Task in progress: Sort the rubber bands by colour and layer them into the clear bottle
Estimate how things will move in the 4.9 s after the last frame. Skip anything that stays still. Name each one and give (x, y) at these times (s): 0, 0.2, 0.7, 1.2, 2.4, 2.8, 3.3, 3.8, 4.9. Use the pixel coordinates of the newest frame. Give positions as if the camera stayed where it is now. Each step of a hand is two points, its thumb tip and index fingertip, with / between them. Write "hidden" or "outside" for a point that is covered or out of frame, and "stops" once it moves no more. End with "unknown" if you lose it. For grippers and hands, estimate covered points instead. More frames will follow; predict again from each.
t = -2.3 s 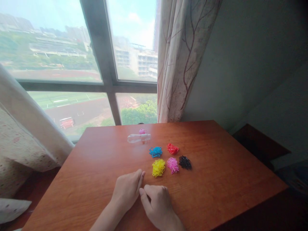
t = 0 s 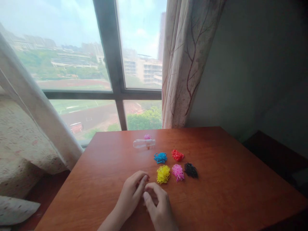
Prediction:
clear plastic bottle: (144, 144) (144, 144) (144, 144) (144, 144) (151, 144) (144, 152) (144, 166) (143, 172) (143, 168)
left hand: (147, 177)/(148, 184) (147, 177)/(147, 189) (148, 178)/(146, 191) (148, 179)/(145, 191) (148, 147)/(150, 141) (143, 155)/(142, 150) (148, 172)/(148, 161) (143, 180)/(148, 166) (145, 174)/(147, 163)
right hand: (145, 193)/(142, 195) (144, 189)/(140, 194) (145, 188)/(137, 198) (144, 188)/(138, 201) (129, 214)/(130, 206) (133, 216)/(130, 205) (135, 213)/(131, 206) (135, 221)/(129, 210) (157, 182)/(160, 169)

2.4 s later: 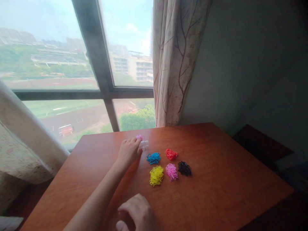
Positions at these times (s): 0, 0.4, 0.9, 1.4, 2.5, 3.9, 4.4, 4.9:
clear plastic bottle: (143, 145) (136, 155) (135, 170) (134, 177) (133, 173) (134, 175) stops
bunch of yellow rubber bands: (156, 175) (156, 175) (156, 175) (156, 175) (156, 175) (150, 172) hidden hidden
left hand: (140, 148)/(142, 142) (134, 158)/(134, 152) (139, 177)/(140, 164) (135, 185)/(140, 170) (137, 178)/(139, 167) (138, 179)/(141, 168) stops
right hand: (118, 225)/(120, 217) (124, 226)/(120, 215) (126, 223)/(120, 216) outside/(118, 221) (150, 185)/(154, 171) (149, 169)/(151, 168) (154, 170)/(152, 170) (150, 171)/(149, 174)

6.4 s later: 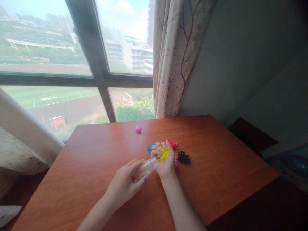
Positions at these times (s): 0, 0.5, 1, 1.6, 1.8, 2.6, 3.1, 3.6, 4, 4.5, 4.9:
bunch of yellow rubber bands: (163, 153) (163, 155) (163, 155) (163, 156) (162, 157) (161, 156) (159, 156) (159, 161) (159, 160) (159, 158) (158, 156)
right hand: (166, 140)/(166, 150) (166, 141)/(166, 151) (167, 142)/(167, 151) (166, 140)/(165, 147) (167, 137)/(165, 149) (169, 140)/(164, 150) (164, 138)/(161, 148) (162, 139)/(159, 150) (164, 140)/(162, 149) (167, 140)/(164, 149) (160, 141)/(159, 146)

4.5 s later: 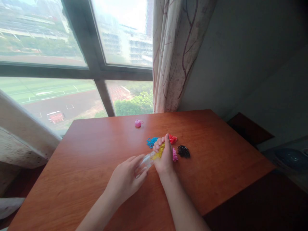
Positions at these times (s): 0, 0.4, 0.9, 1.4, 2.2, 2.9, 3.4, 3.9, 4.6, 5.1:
bunch of yellow rubber bands: (159, 152) (158, 150) (155, 151) (153, 153) (155, 153) (154, 155) stops
right hand: (167, 134)/(163, 143) (160, 135)/(158, 140) (158, 136)/(156, 138) (156, 136)/(154, 138) (163, 136)/(158, 144) (155, 147)/(159, 145) (156, 147)/(158, 146) (156, 146)/(157, 138) (156, 142)/(153, 141) (154, 139)/(152, 136)

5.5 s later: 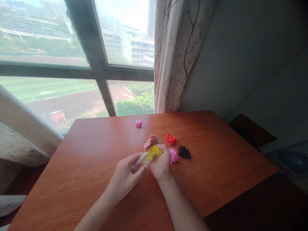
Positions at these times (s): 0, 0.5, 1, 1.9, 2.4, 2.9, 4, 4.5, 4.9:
clear plastic bottle: (142, 161) (142, 163) (145, 165) (143, 160) (140, 157) (139, 155) (135, 154) (138, 155) (143, 160)
bunch of yellow rubber bands: (153, 153) (151, 157) (150, 161) (147, 157) (144, 153) (143, 150) (139, 149) (142, 151) (147, 158)
single yellow rubber band: hidden (154, 190) (154, 190) (154, 190) (154, 190) (154, 190) (154, 190) (150, 184) (155, 155)
left hand: (146, 166)/(149, 158) (145, 166)/(147, 160) (144, 170)/(150, 159) (145, 165)/(146, 156) (143, 162)/(144, 153) (143, 160)/(142, 149) (141, 158)/(139, 146) (142, 160)/(141, 149) (141, 165)/(146, 154)
right hand: (157, 145)/(153, 139) (152, 150)/(156, 147) (157, 136)/(153, 142) (153, 149)/(154, 144) (160, 139)/(147, 137) (159, 141)/(148, 136) (154, 195)/(150, 190) (157, 182)/(151, 185) (159, 156)/(156, 158)

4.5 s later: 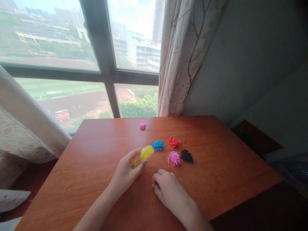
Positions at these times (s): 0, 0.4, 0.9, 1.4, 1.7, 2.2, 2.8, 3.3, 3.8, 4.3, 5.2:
clear plastic bottle: (143, 157) (147, 161) (147, 163) (146, 162) (141, 155) (141, 156) (142, 158) (144, 159) (146, 161) (151, 168) (151, 167)
bunch of yellow rubber bands: (146, 153) (151, 159) (145, 164) (141, 165) (142, 164) (137, 161) (138, 163) (140, 164) (141, 166) (143, 173) (144, 173)
bunch of pink rubber bands: (174, 158) (174, 158) (174, 158) (174, 158) (174, 158) (174, 158) (170, 157) (176, 154) (185, 151) (175, 147) (175, 149)
single yellow rubber band: (154, 185) (160, 157) hidden hidden hidden hidden hidden hidden hidden hidden hidden
left hand: (146, 161)/(145, 151) (145, 166)/(150, 156) (146, 168)/(152, 157) (147, 167)/(151, 156) (146, 161)/(146, 152) (146, 161)/(145, 151) (147, 163)/(147, 151) (149, 164)/(149, 151) (151, 166)/(151, 156) (151, 174)/(155, 165) (153, 172)/(154, 170)
right hand: (160, 184)/(154, 187) (163, 158)/(160, 160) (160, 166)/(153, 158) (165, 165)/(156, 156) (176, 158)/(169, 152) (168, 155)/(170, 150) (165, 155)/(169, 154) (165, 154)/(165, 159) (179, 137)/(180, 147) (171, 136)/(171, 144) (172, 135)/(169, 145)

